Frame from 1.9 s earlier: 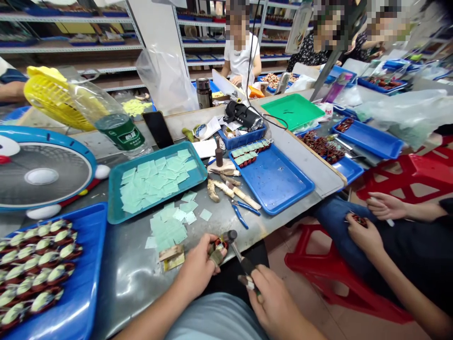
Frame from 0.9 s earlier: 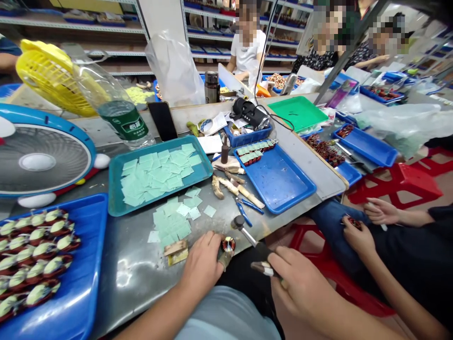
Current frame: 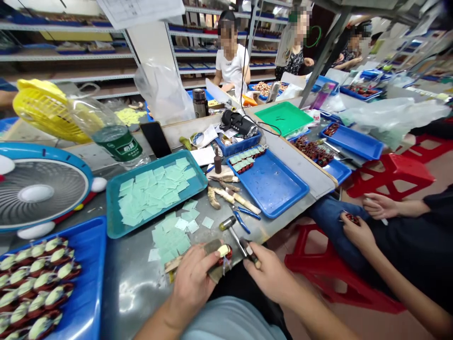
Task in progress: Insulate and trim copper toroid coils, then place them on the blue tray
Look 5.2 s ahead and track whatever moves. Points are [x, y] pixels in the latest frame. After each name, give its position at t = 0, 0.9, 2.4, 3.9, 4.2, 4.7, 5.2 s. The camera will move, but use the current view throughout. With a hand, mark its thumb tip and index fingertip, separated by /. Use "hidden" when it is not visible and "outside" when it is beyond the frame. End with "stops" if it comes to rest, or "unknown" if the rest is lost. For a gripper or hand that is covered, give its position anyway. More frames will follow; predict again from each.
copper toroid coil: [224, 253] [218, 256] [182, 277] [130, 319] [109, 328] outside outside
small metal-handled hammer: [234, 235] [230, 234] [212, 252] [183, 267] [195, 269] [209, 256] [209, 256]
pliers with wrapped handles: [248, 251] [238, 254] [219, 251] [186, 275] [199, 258] [179, 318] outside
left hand: [219, 262]/[221, 256] [210, 277]/[216, 250] [184, 297]/[185, 260] [107, 330]/[144, 308] outside/[119, 301] outside/[119, 332] outside
right hand: [250, 262]/[250, 265] [223, 264]/[221, 259] [193, 277]/[195, 264] [158, 297]/[161, 288] [170, 286]/[184, 262] outside/[181, 335] outside

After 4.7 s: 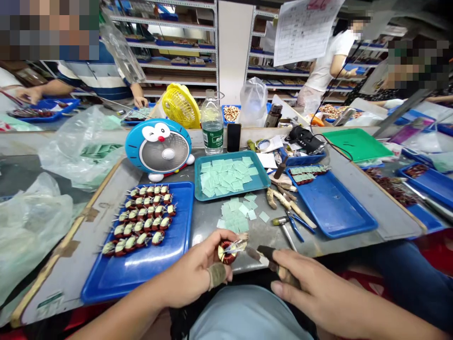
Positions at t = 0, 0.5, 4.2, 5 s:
copper toroid coil: [226, 252] [217, 269] [212, 279] [216, 267]
pliers with wrapped handles: [268, 263] [260, 270] [271, 280] [245, 256]
left hand: [240, 274]/[241, 247] [218, 281]/[233, 266] [226, 301]/[223, 291] [224, 274]/[223, 265]
right hand: [275, 285]/[268, 275] [275, 291]/[269, 285] [275, 300]/[271, 284] [229, 266]/[234, 272]

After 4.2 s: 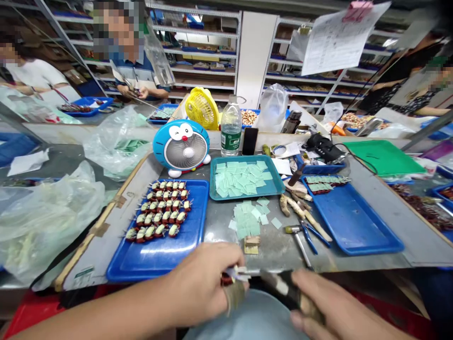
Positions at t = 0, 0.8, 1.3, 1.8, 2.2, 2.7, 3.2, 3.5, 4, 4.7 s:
copper toroid coil: [228, 278] [230, 267] [235, 254] [238, 256] [237, 256] [239, 253] [238, 250] [238, 250] [242, 247] [249, 243]
pliers with wrapped handles: [285, 288] [260, 260] [268, 255] [267, 242] [265, 242] [268, 244] [265, 238] [270, 236] [274, 237] [280, 247]
left hand: [241, 301]/[239, 290] [238, 275]/[238, 266] [244, 266]/[241, 255] [247, 264]/[243, 254] [243, 263]/[240, 253] [236, 260]/[240, 249] [241, 256]/[243, 248] [249, 256]/[245, 250] [251, 256]/[249, 245] [254, 252]/[254, 238]
right hand: [289, 309]/[284, 292] [244, 267]/[248, 275] [256, 259]/[253, 262] [249, 259]/[245, 253] [248, 258]/[244, 252] [249, 254]/[248, 253] [250, 251]/[248, 249] [254, 246]/[249, 243] [256, 246]/[257, 251] [267, 248]/[262, 250]

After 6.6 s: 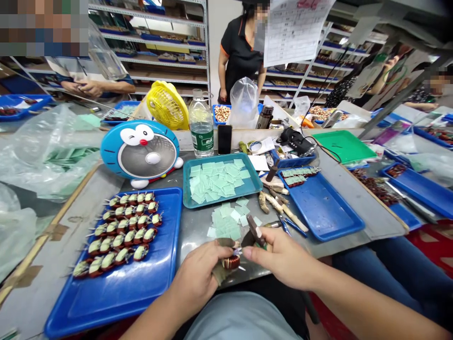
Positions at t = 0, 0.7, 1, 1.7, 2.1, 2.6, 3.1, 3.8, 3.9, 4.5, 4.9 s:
copper toroid coil: [231, 259] [227, 251] [226, 251] [225, 260] [223, 263] [224, 264] [217, 261] [211, 258] [212, 259] [214, 258] [206, 265]
pliers with wrapped handles: [256, 233] [262, 243] [259, 240] [254, 244] [253, 245] [251, 251] [251, 248] [246, 250] [243, 251] [243, 251] [247, 245]
left hand: [228, 264]/[234, 256] [229, 267]/[225, 250] [224, 262]/[224, 246] [219, 271]/[230, 252] [223, 272]/[229, 252] [217, 273]/[227, 255] [221, 276]/[223, 248] [205, 253]/[219, 261] [205, 257]/[221, 260] [219, 269]/[222, 250] [201, 273]/[218, 264]
right hand: [242, 250]/[243, 253] [239, 249]/[234, 247] [241, 247]/[240, 253] [237, 260]/[237, 267] [236, 263]/[241, 268] [231, 264]/[234, 267] [230, 262]/[228, 254] [252, 267]/[252, 263] [251, 267]/[250, 265] [257, 261]/[254, 262] [256, 258]/[259, 259]

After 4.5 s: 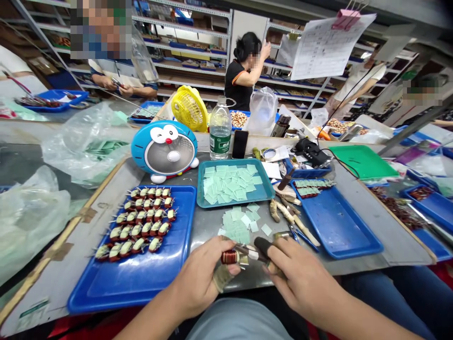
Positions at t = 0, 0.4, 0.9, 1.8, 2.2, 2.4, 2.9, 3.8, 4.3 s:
copper toroid coil: [230, 257] [225, 262] [228, 262] [240, 256] [235, 260] [224, 251] [229, 261] [229, 267] [233, 258]
pliers with wrapped handles: [256, 255] [262, 249] [259, 254] [265, 252] [260, 259] [266, 249] [259, 258] [258, 262] [261, 264]
left hand: [235, 268]/[237, 251] [221, 269]/[235, 263] [225, 264]/[238, 258] [240, 254]/[250, 258] [231, 259]/[244, 264] [223, 260]/[233, 253] [240, 279]/[237, 251] [239, 285]/[244, 272] [240, 273]/[245, 254]
right hand: [270, 267]/[267, 268] [270, 263]/[273, 265] [267, 267]/[269, 268] [276, 260]/[274, 262] [267, 267]/[265, 266] [266, 263]/[265, 259] [266, 266]/[262, 262] [266, 272]/[271, 276] [265, 278]/[270, 282]

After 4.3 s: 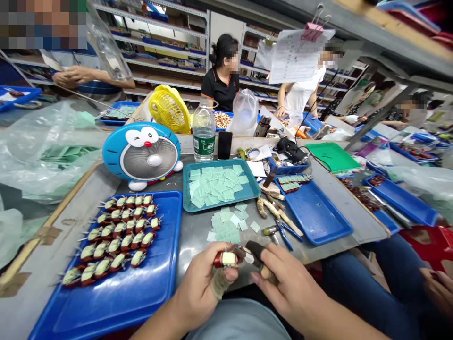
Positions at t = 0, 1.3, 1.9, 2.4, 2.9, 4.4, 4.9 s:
copper toroid coil: [226, 260] [206, 258] [219, 267] [222, 278] [226, 276] hidden hidden
pliers with wrapped handles: [253, 262] [245, 252] [241, 258] [250, 265] [251, 258] hidden hidden
left hand: [234, 274]/[237, 255] [212, 267]/[217, 253] [226, 282]/[228, 271] [220, 280]/[234, 283] [225, 278]/[240, 285] unknown
right hand: [258, 275]/[262, 278] [252, 262]/[251, 260] [250, 268]/[248, 264] [257, 271]/[255, 265] [257, 266]/[245, 251] unknown

